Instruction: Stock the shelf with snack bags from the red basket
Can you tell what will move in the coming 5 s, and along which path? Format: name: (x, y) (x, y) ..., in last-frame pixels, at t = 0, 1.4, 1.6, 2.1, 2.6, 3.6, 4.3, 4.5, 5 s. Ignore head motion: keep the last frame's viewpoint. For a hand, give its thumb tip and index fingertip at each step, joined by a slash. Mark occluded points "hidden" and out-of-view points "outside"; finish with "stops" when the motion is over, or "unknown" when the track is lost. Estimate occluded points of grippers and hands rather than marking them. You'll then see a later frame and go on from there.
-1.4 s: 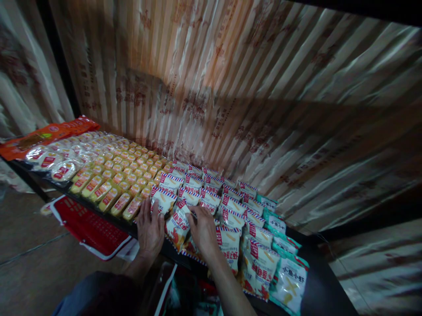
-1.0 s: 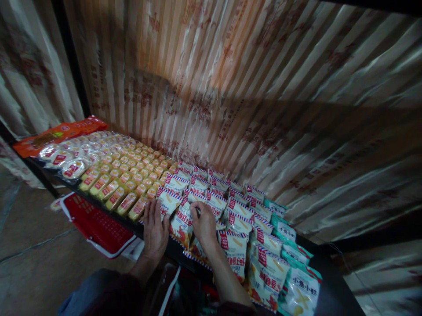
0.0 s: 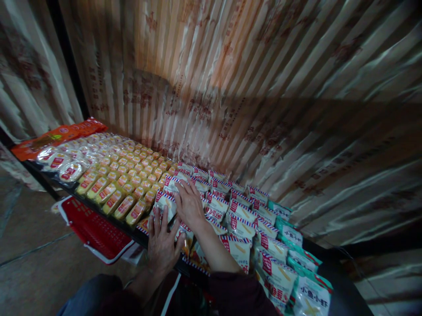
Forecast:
white snack bag with striped edges: (185, 233) (187, 222) (186, 222) (187, 225) (183, 232) stops
white snack bag with striped edges: (237, 255) (237, 255) (237, 255) (237, 255) (237, 255) (237, 255) (242, 270) (242, 268) (241, 265)
left hand: (180, 232)/(181, 215) (182, 233)/(184, 217) (182, 233)/(186, 218) (198, 249)/(208, 238) (205, 260)/(211, 250) (203, 258)/(213, 245) (209, 259)/(217, 248) (218, 267)/(229, 258) (228, 269)/(238, 259)
right hand: (178, 193)/(177, 184) (185, 247)/(189, 229) (186, 245)/(189, 227) (198, 296)/(205, 268) (212, 282)/(211, 259) (210, 266)/(210, 246) (230, 309)/(238, 282) (232, 312)/(240, 285) (233, 303)/(240, 277)

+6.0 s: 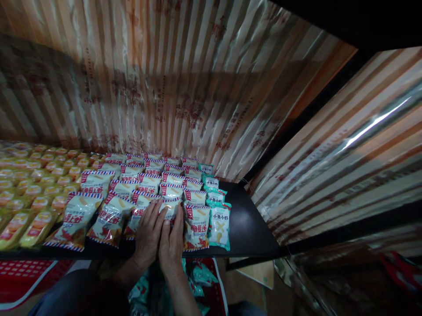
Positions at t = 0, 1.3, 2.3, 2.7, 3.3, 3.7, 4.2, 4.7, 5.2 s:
left hand: (161, 223)/(166, 208) (164, 224)/(164, 205) (164, 226)/(167, 209) (165, 224)/(167, 208) (168, 227)/(170, 209) (189, 249)/(197, 232) (190, 246)/(197, 229) stops
right hand: (168, 221)/(179, 206) (168, 196)/(180, 185) (167, 186)/(176, 177) (167, 187)/(176, 178) (208, 232)/(218, 214) (207, 247)/(210, 231) (201, 231)/(206, 218) (200, 221)/(204, 209) (197, 211)/(207, 202)

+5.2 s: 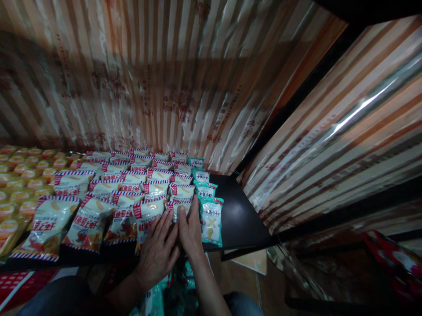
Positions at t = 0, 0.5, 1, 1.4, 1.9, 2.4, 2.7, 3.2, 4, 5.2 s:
right hand: (184, 207)/(195, 196) (184, 192)/(195, 184) (184, 188)/(193, 179) (184, 186)/(193, 176) (183, 175)/(190, 166) (183, 172)/(190, 166) (182, 173)/(187, 166) (182, 174)/(187, 166) (180, 169)/(179, 165) (178, 161)/(175, 163)

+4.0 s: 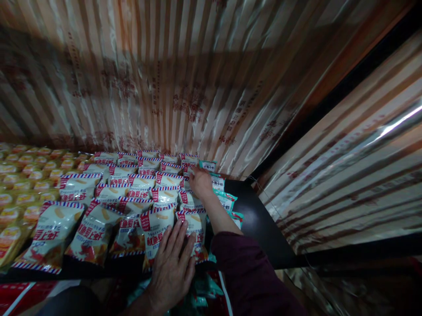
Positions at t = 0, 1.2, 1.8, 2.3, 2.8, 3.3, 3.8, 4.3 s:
white snack bag with striped edges: (193, 233) (193, 233) (194, 234) (193, 236) (190, 242) stops
teal and white snack bag: (244, 248) (244, 248) (244, 248) (244, 248) (256, 274) (246, 256) (251, 245) (245, 234)
left hand: (193, 255)/(197, 235) (193, 253)/(197, 233) (194, 258)/(198, 237) (202, 303)/(218, 283) (237, 269)/(241, 245) (230, 266)/(235, 243) (230, 261)/(233, 239) (230, 260)/(233, 238)
right hand: (192, 175)/(190, 170) (188, 165)/(185, 167) (223, 171)/(217, 166) (252, 240)/(247, 228) (247, 219)/(234, 205) (244, 207)/(233, 197) (236, 191)/(223, 183) (233, 182)/(222, 176)

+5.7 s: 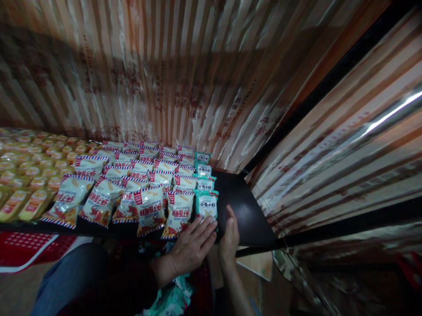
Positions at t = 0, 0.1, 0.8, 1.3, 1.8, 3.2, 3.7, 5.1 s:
white snack bag with striped edges: (150, 210) (150, 210) (150, 210) (150, 210) (150, 210) (153, 205) (156, 207) (158, 205)
left hand: (209, 244)/(215, 235) (203, 249)/(211, 237) (186, 240)/(193, 222) (183, 235)/(192, 218) (184, 238)/(193, 222) (145, 227)/(143, 209) (149, 227)/(154, 211) (149, 224)/(155, 210)
right hand: (232, 220)/(228, 207) (226, 228)/(226, 213) (211, 236)/(213, 219) (209, 235)/(211, 219) (209, 236)/(213, 220) (155, 239)/(155, 220) (170, 230)/(171, 214) (172, 223)/(177, 207)

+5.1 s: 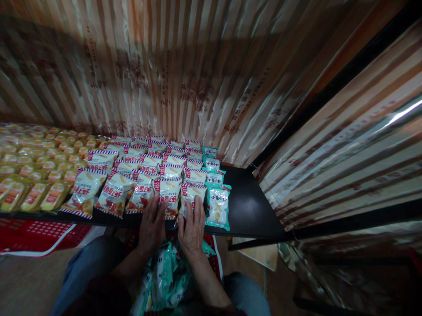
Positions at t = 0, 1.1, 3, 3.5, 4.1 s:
teal and white snack bag: hidden hidden (170, 281) (162, 288) (161, 295)
left hand: (161, 216)/(167, 203) (161, 278)/(167, 255) (163, 265)/(160, 248) unknown
right hand: (182, 216)/(188, 200) (186, 272)/(188, 254) (178, 274)/(176, 260) (172, 273)/(172, 257) (174, 267)/(170, 268)

